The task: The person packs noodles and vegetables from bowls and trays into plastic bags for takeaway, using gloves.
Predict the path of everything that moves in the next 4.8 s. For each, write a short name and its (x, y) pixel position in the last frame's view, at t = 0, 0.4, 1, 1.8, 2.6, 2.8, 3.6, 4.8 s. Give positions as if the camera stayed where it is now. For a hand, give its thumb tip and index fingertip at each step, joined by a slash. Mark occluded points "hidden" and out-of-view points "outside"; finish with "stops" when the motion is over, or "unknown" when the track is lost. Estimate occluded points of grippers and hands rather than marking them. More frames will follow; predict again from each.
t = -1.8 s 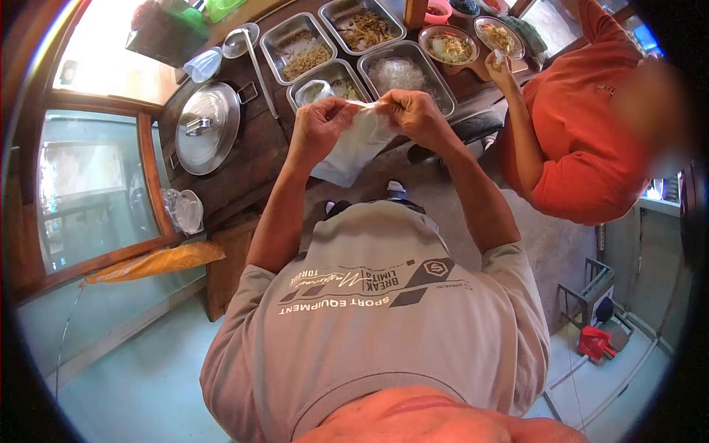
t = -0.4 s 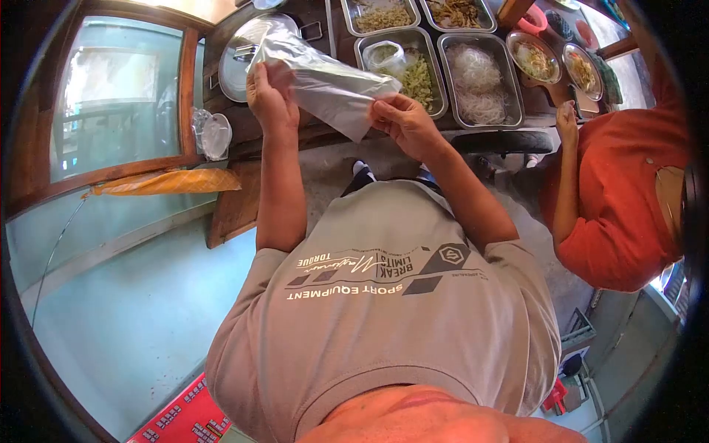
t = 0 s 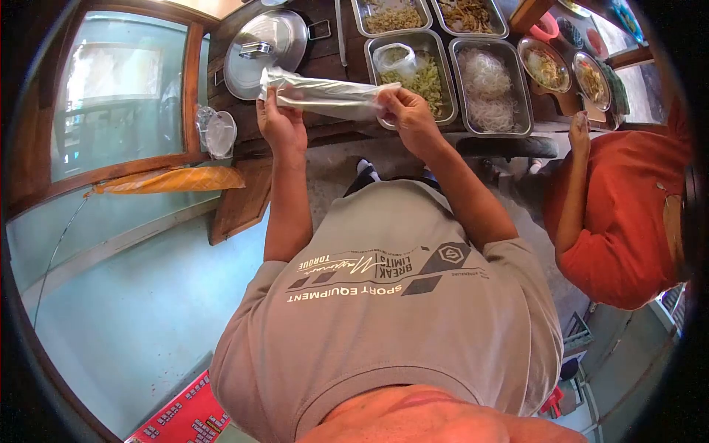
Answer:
clear plastic bag: (329, 95) (333, 96) (319, 119) (329, 131) (324, 114) (326, 114) (280, 140) (272, 140)
steel pot lid: (264, 53) (264, 53) (264, 53) (264, 53) (264, 53) (264, 53) (256, 58) (221, 68)
left hand: (269, 90)/(268, 85) (356, 127)/(344, 118) (314, 127)/(313, 120) (318, 138)/(312, 125) (320, 119)/(318, 110) (320, 118)/(319, 109) (266, 137)/(267, 130) (259, 140)/(259, 131)
right hand: (385, 94)/(376, 100) (346, 112)/(349, 117) (346, 128)/(350, 130) (339, 133)/(336, 128) (334, 151)/(321, 136) (337, 134)/(330, 128) (248, 51)/(232, 50) (212, 64)/(202, 66)

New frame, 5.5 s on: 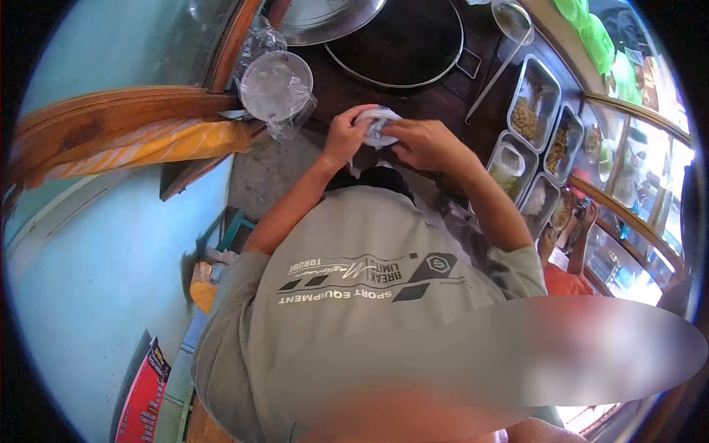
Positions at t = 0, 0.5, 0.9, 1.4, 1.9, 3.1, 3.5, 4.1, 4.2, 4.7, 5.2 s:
clear plastic bag: (379, 126) (436, 112) (413, 126) (412, 132) (411, 125) (402, 124) stops
clear plastic bag: (508, 163) (508, 163) (508, 163) (508, 163) (520, 161) (467, 129) stops
left hand: (372, 118)/(377, 107) (389, 147)/(390, 126) (411, 128)/(419, 108) (417, 124)/(431, 115) (445, 138)/(448, 112) (280, 114)/(281, 99) (298, 132)/(303, 122) (254, 115)/(248, 110) (250, 114)/(248, 111) (298, 130)/(296, 124) (474, 257)/(482, 251)
right hand: (405, 137)/(392, 129) (453, 130)/(452, 129) (439, 148)/(434, 142) (446, 166)/(443, 157) (528, 188)/(526, 180) (298, 125)/(287, 108) (283, 108)/(281, 81) (267, 112)/(268, 82) (261, 120)/(260, 86) (331, 131)/(336, 123) (473, 225)/(481, 219)

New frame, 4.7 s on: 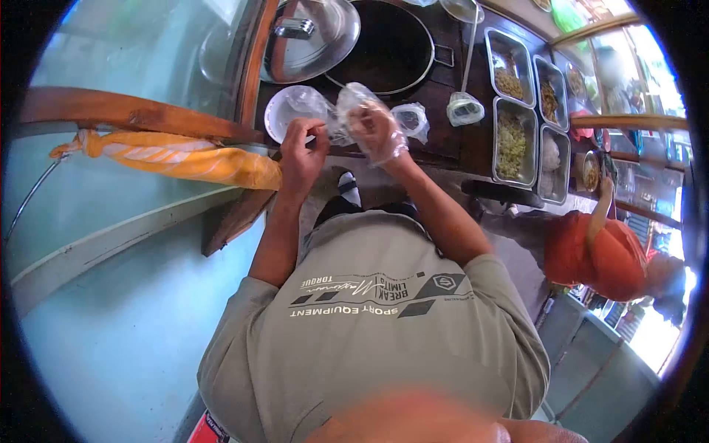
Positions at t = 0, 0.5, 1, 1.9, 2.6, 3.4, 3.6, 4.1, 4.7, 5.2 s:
clear plastic bag: (410, 121) (410, 121) (410, 121) (410, 121) (410, 121) (419, 123) (429, 124) (423, 124) (429, 129) (430, 136)
left hand: (324, 129)/(321, 123) (510, 192)/(515, 183) (562, 182)/(563, 152) (545, 165)/(543, 168) (510, 192)/(509, 188) (413, 111)/(419, 97) (419, 113)/(422, 105) (418, 120)/(415, 112) (432, 121)/(434, 103) (439, 119)/(429, 114)
right hand: (351, 126)/(353, 119) (499, 173)/(504, 166) (547, 212)/(552, 210) (555, 199)/(555, 190) (526, 172)/(523, 150) (439, 139)/(435, 137) (453, 139)/(447, 133) (436, 135)/(431, 131) (439, 148)/(433, 145) (450, 149)/(447, 146)

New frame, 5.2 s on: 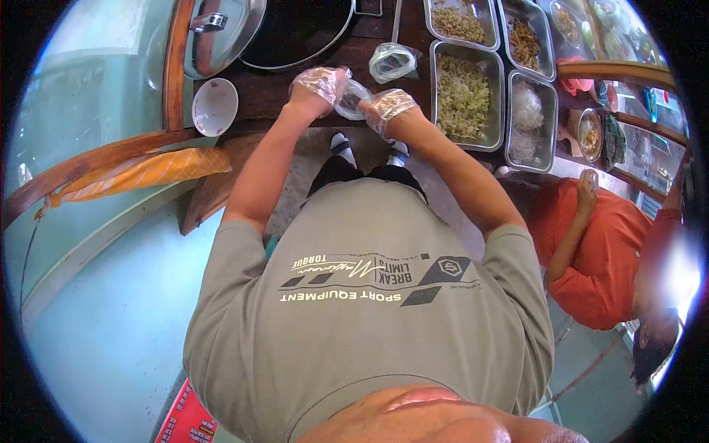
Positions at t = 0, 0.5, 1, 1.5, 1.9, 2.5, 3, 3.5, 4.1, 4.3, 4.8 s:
handful of chopped cabbage: hidden hidden hidden hidden hidden hidden (457, 96) (473, 93) (386, 88) (346, 89) (339, 94)
left hand: (348, 80)/(340, 77) (345, 102)/(334, 96) (338, 95)/(331, 92) stops
right hand: (369, 113)/(369, 109) (371, 113)/(369, 111) (442, 97)/(434, 83) (471, 102)/(467, 90) (462, 105)/(457, 91) (458, 110)/(450, 91) (457, 108)/(448, 96) (471, 98)/(474, 86) (396, 88)/(390, 75) (348, 93)/(345, 87) (342, 97)/(340, 86)

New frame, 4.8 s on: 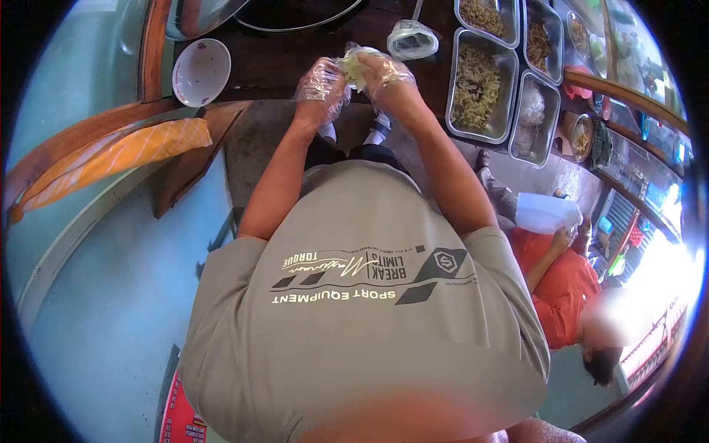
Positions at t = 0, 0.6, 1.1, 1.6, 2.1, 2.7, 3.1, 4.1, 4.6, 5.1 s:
handful of chopped cabbage: hidden hidden hidden hidden hidden hidden hidden (467, 83) (481, 84) (495, 87)
left hand: (346, 76)/(338, 74) (338, 71)/(335, 53) (346, 67)/(341, 57) (343, 71)/(340, 56) (337, 73)/(331, 58) (319, 79)/(312, 60) (401, 39)/(410, 10) (400, 33)/(407, 21) (395, 33)/(399, 21) (394, 35)/(395, 24)
right hand: (359, 71)/(357, 59) (359, 64)/(359, 58) (353, 63)/(349, 58) (354, 67)/(350, 60) (374, 56)/(370, 48) (502, 91)/(503, 84) (486, 91)/(486, 80) (468, 95)/(468, 75) (481, 89)/(483, 77) (499, 89)/(496, 77)

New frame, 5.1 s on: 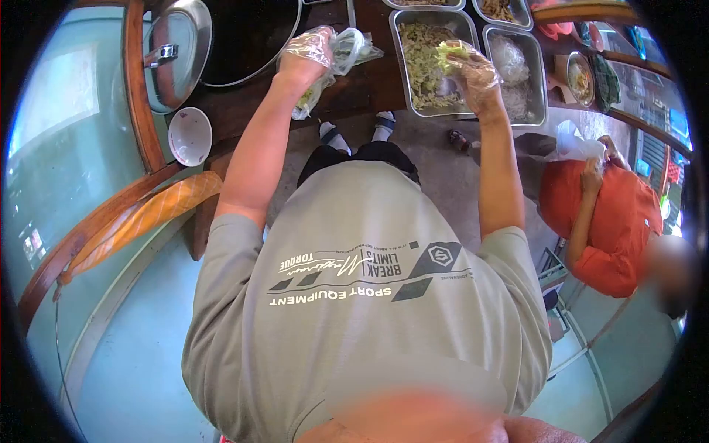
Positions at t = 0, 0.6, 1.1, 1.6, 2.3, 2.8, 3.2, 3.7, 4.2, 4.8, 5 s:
handful of chopped cabbage: (450, 58) (348, 49) (349, 46) stops
left hand: (329, 50)/(328, 38) (338, 49)/(335, 39) (343, 50)/(339, 41) (341, 47)/(339, 38) (337, 47)/(334, 34) (310, 43)/(304, 23) (385, 68)/(384, 45) (414, 80)/(418, 56) (269, 130)/(247, 119) (285, 131)/(267, 123) (292, 122)/(275, 114)
right hand: (452, 59)/(446, 47) (346, 52)/(353, 49) (350, 50)/(356, 43) (359, 44)/(358, 43) (384, 45)/(379, 39) (481, 80)/(484, 73) (518, 102)/(515, 99) (526, 105)/(525, 89) (515, 103)/(514, 88) (529, 100)/(531, 90) (515, 102)/(517, 87)

